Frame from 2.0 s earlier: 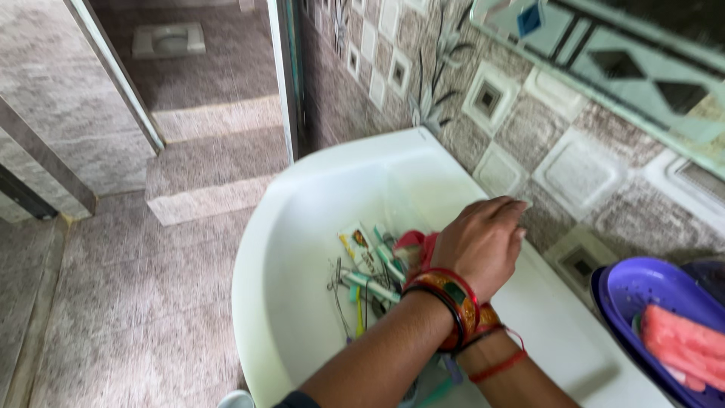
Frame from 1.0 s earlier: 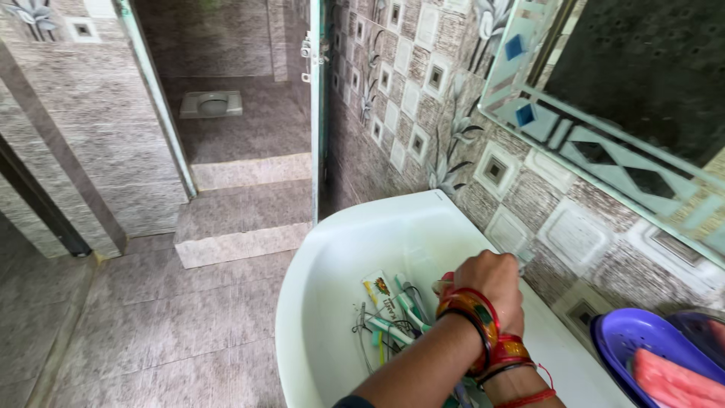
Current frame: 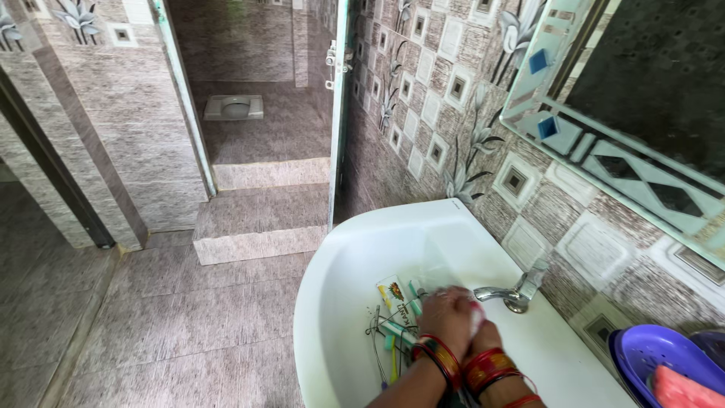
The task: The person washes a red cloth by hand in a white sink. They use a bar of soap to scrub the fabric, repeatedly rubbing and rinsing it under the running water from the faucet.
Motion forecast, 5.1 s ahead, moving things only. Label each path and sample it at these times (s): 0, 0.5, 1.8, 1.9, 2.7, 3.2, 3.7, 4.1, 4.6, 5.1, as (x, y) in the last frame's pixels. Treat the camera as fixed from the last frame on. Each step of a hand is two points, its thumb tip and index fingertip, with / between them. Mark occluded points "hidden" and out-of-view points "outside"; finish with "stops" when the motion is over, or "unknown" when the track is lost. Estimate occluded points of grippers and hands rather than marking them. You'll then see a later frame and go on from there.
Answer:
red patterned cloth: (472, 308) (458, 293) (443, 289) (447, 296) (389, 275) (446, 302) (470, 310) (461, 324) (464, 312) (458, 301)
left hand: (461, 298)/(459, 297) (464, 288)/(458, 281) (443, 284)/(442, 291) (445, 289)/(445, 288) (384, 269)/(388, 277) (445, 301)/(446, 308) (456, 297)/(461, 288) (463, 301)/(460, 305) (452, 277)/(458, 283) (447, 268)/(454, 275)
right hand: (470, 306)/(455, 303) (473, 301)/(452, 294) (457, 299)/(445, 292) (458, 300)/(448, 294) (435, 293)/(415, 292) (462, 313)/(449, 316) (475, 301)/(460, 296) (464, 305)/(441, 297) (504, 278)/(481, 306) (550, 276)/(475, 288)

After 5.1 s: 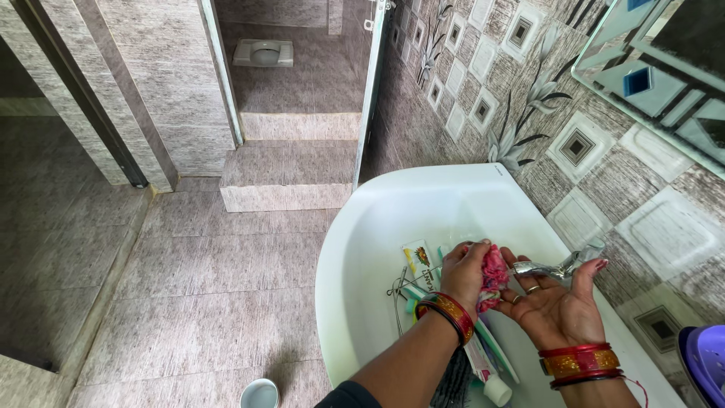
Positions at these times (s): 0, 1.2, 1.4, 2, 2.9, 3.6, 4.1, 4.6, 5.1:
red patterned cloth: (493, 275) (503, 285) (486, 282) (460, 298) (448, 253) (473, 263) (454, 253) (451, 247) (466, 258)
white tube with pink print: (480, 365) (480, 365) (480, 365) (469, 323) (456, 276) (469, 270) (453, 281) (457, 274) (464, 309)
left hand: (484, 239)/(492, 248) (495, 256)/(496, 270) (469, 249)/(478, 261) (463, 260)/(462, 275) (444, 253)/(444, 249) (463, 260)/(460, 262) (451, 255)/(450, 256) (452, 244)/(448, 249) (462, 253)/(464, 256)
right hand: (611, 257)/(513, 263) (556, 264)/(515, 262) (538, 265)/(493, 265) (444, 348)/(453, 322) (465, 266)/(454, 257) (473, 261)/(457, 254) (465, 258)/(448, 256) (456, 284)/(449, 259) (459, 289)/(450, 262)

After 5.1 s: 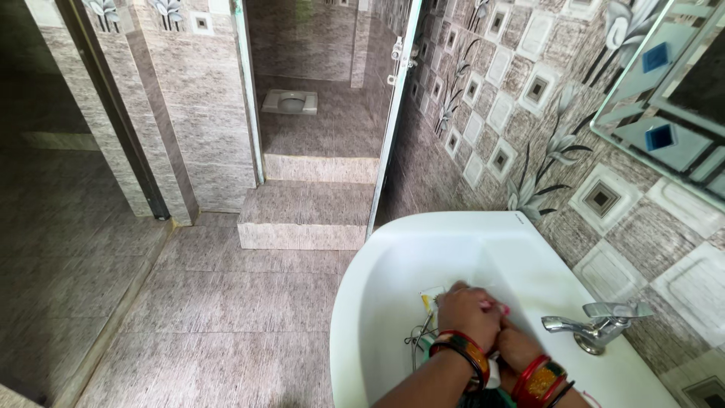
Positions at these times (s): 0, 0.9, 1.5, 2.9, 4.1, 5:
red patterned cloth: (494, 308) (470, 341) (485, 327) (471, 351) (463, 299) (467, 300)
white tube with pink print: (493, 365) (496, 319) (490, 299) (473, 300) (479, 336) (484, 328)
left hand: (489, 302)/(491, 306) (494, 319)/(485, 314) (491, 322)/(471, 309) (486, 322)/(476, 318) (470, 301)/(470, 300) (478, 303)/(478, 304)
right hand: (485, 342)/(474, 311) (498, 329)/(484, 311) (490, 326)/(478, 320) (481, 301)/(460, 307) (487, 304)/(460, 308) (483, 333)/(473, 307)

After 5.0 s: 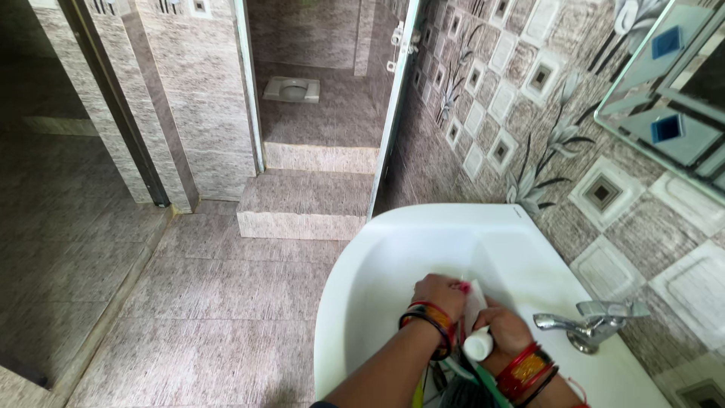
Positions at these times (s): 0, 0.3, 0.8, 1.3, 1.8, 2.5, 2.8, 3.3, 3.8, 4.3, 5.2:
red patterned cloth: (460, 289) (472, 302) (458, 289) (473, 295) (439, 265) (463, 330) (456, 336) (463, 307) (450, 326) (449, 309) (462, 336)
white tube with pink print: (476, 317) (477, 333) (474, 319) (476, 326) (450, 304) (474, 315) (472, 315) (462, 287) (463, 276) (451, 282) (479, 322)
left hand: (471, 292)/(472, 293) (469, 304)/(477, 301) (465, 294)/(473, 294) (471, 295)/(473, 294) (449, 275)/(448, 269) (477, 336)/(469, 326) (477, 341)/(467, 332) (463, 327)/(461, 294) (474, 292)/(465, 291) (450, 292)/(450, 286) (469, 296)/(463, 294)
right hand: (476, 323)/(467, 296) (475, 326)/(463, 302) (474, 322)/(463, 297) (473, 323)/(458, 298) (457, 303)/(458, 294) (479, 305)/(465, 297) (481, 308)/(469, 298) (471, 298)/(457, 305) (476, 300)/(463, 299) (462, 307)/(451, 300) (471, 309)/(459, 303)

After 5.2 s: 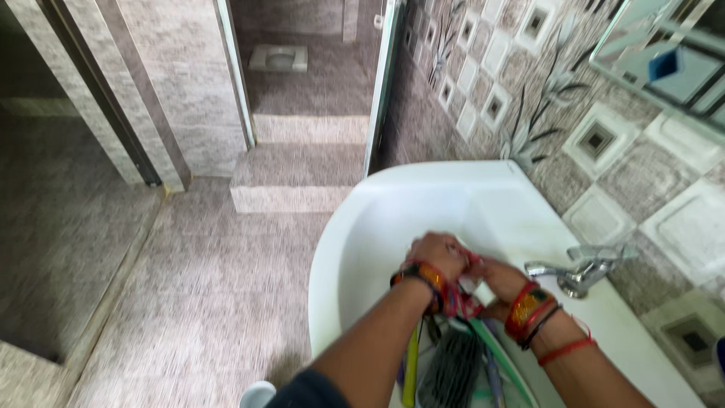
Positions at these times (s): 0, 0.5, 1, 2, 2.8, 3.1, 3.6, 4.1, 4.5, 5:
red patterned cloth: (459, 297) (450, 306) (457, 285) (449, 298) (445, 309) (443, 323) (445, 317) (445, 320) (442, 314) (440, 315)
white tube with pink print: (476, 283) (478, 283) (466, 298) (476, 287) (478, 289) (478, 292) (478, 286) (475, 287) (471, 285) (467, 286)
left hand: (465, 259)/(460, 257) (472, 264)/(482, 259) (465, 265)/(472, 264) (469, 266)/(471, 268) (467, 269)/(466, 271) (473, 279)/(475, 278) (472, 269)/(476, 265) (464, 265)/(466, 261) (461, 261)/(458, 259) (457, 254)/(455, 251)
right hand: (468, 271)/(457, 266) (466, 280)/(460, 268) (461, 292)/(458, 288) (476, 280)/(473, 277) (477, 283)/(476, 278) (475, 289)/(467, 276) (478, 285)/(467, 271) (470, 284)/(465, 273) (468, 286)/(466, 284) (467, 281)/(460, 275)

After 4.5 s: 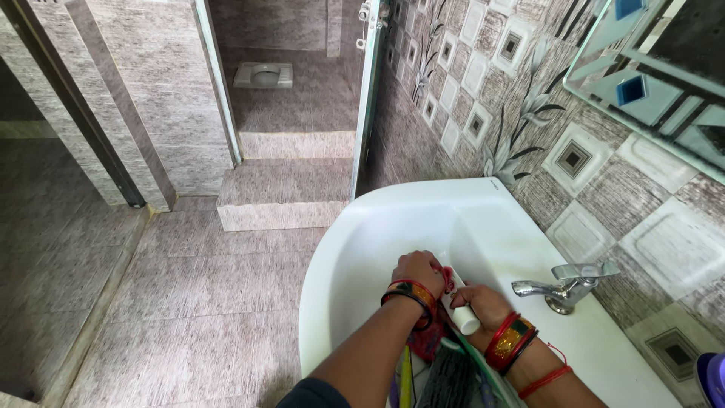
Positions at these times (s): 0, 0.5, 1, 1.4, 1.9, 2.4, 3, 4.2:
white tube with pink print: (458, 300) (454, 302) (455, 300) (446, 286) (448, 282) (449, 286) (455, 302) (465, 300)
left hand: (447, 277)/(444, 275) (442, 269)/(441, 267) (451, 287)/(454, 285) (442, 274)/(435, 264) (451, 296)/(443, 295) (451, 299)/(433, 291) (448, 288)/(447, 283) (457, 292)/(458, 280)
right hand: (455, 301)/(452, 299) (454, 297)/(447, 291) (454, 299)/(447, 291) (456, 291)/(445, 287) (464, 293)/(450, 288) (465, 293)/(454, 289) (452, 300)/(445, 292) (462, 299)/(454, 284)

